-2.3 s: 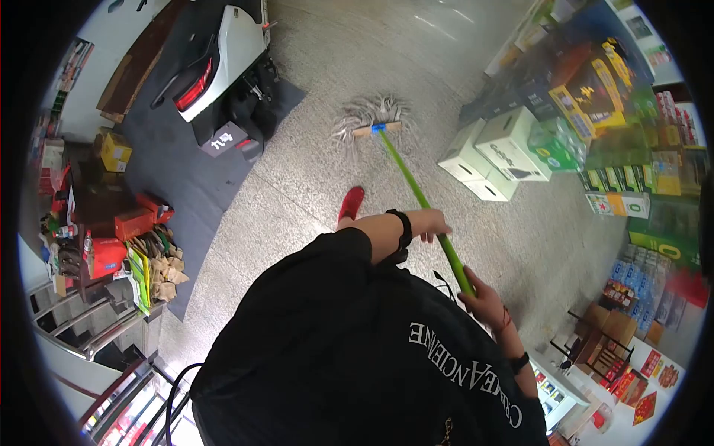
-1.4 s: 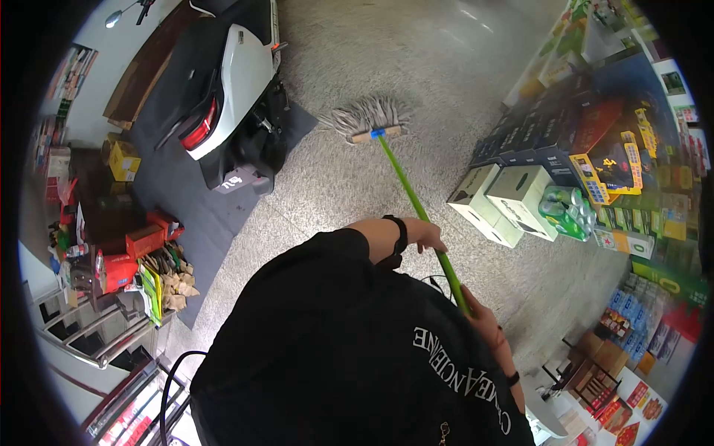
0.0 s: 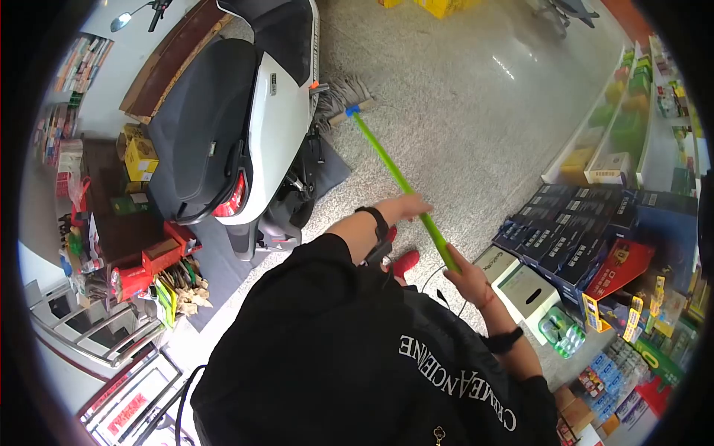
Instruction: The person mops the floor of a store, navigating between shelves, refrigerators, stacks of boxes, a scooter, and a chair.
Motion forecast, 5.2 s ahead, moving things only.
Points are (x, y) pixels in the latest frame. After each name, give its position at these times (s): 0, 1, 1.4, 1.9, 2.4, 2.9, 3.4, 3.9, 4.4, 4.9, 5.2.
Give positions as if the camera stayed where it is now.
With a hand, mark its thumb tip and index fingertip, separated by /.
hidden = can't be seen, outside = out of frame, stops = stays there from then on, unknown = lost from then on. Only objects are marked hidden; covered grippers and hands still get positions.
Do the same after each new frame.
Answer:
string mop with green handle: (388, 162) (365, 50) (360, 29) (415, 47) outside outside (431, 16) (452, 26) outside (496, 72) (512, 111)
left hand: (433, 210)/(419, 205) (398, 78)/(389, 78) (388, 54)/(381, 61) (463, 88)/(456, 99) (417, 28)/(413, 35) outside (466, 53)/(457, 63) (478, 71)/(463, 76) (480, 28)/(468, 32) (514, 128)/(499, 129) (524, 175)/(510, 175)
right hand: (446, 274)/(452, 247) (411, 101)/(416, 88) (399, 62)/(402, 52) (502, 113)/(499, 96) (430, 15)/(433, 14) outside (492, 61)/(493, 52) (497, 74)/(500, 68) (494, 28)/(497, 25) (537, 150)/(540, 138) (542, 223)/(547, 208)

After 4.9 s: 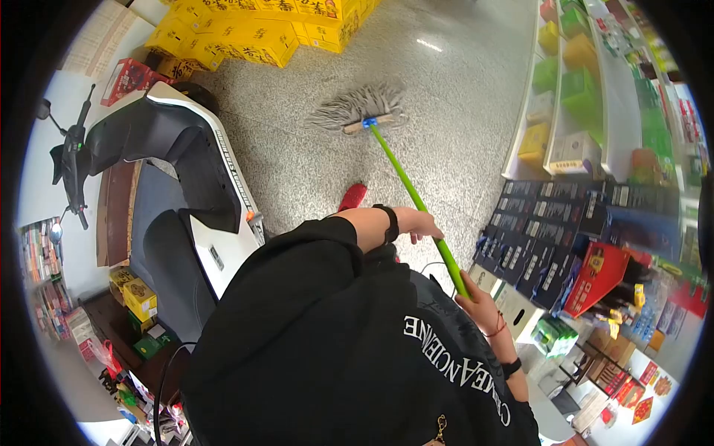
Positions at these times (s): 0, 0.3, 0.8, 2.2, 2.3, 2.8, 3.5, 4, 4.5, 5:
string mop with green handle: (406, 182) (433, 233) (401, 137) (428, 64) (433, 67) (398, 171) (453, 196) (445, 204) (443, 209) (445, 178)
left hand: (441, 237)/(428, 234) (458, 295)/(449, 283) (419, 187)/(416, 199) (413, 108)/(405, 99) (409, 112)/(403, 102) (305, 255)/(313, 225) (395, 222)/(406, 196) (387, 246)/(395, 221) (387, 262)/(395, 239) (387, 252)/(389, 224)
right hand: (458, 299)/(464, 271) (471, 355)/(481, 330) (402, 213)/(411, 190) (400, 86)/(403, 82) (402, 88)/(410, 82) (348, 197)/(353, 198) (432, 197)/(422, 199) (412, 199)/(403, 206) (410, 223)/(409, 221) (409, 190)/(403, 199)

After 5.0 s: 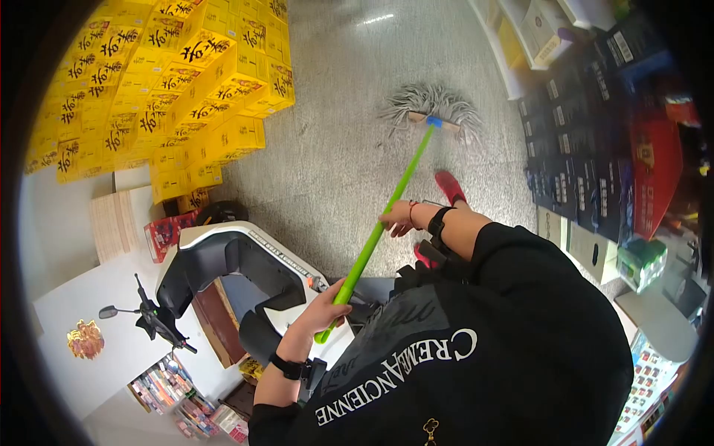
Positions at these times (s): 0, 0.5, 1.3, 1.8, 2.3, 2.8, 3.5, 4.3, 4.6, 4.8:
string mop with green handle: (398, 191) (432, 49) (401, 76) outside (379, 21) outside outside outside outside outside
left hand: (350, 310)/(351, 280) (432, 102)/(427, 97) (383, 168)/(377, 157) outside/(421, 1) (363, 83)/(360, 83) (368, 34)/(363, 38) outside (357, 28)/(352, 35) outside outside
right hand: (378, 219)/(384, 226) (419, 71)/(424, 81) (383, 127)/(391, 140) (406, 3)/(413, 10) (370, 69)/(374, 81) (364, 28)/(371, 40) outside (352, 30)/(354, 40) outside outside

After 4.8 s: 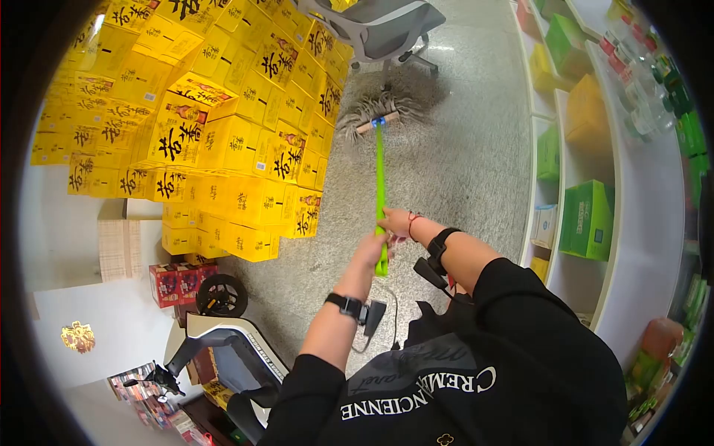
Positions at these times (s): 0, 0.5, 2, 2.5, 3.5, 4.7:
string mop with green handle: (380, 176) (353, 227) (452, 145) (417, 186) (535, 67) (515, 10)
left hand: (389, 235)/(389, 233) (347, 312)/(348, 306) (424, 209)/(426, 203) (353, 270)/(359, 257) (558, 114)/(549, 127) (546, 44)/(541, 49)
right hand: (379, 231)/(379, 231) (348, 293)/(350, 282) (422, 183)/(426, 187) (378, 232)/(377, 237) (558, 120)/(554, 116) (552, 40)/(554, 41)

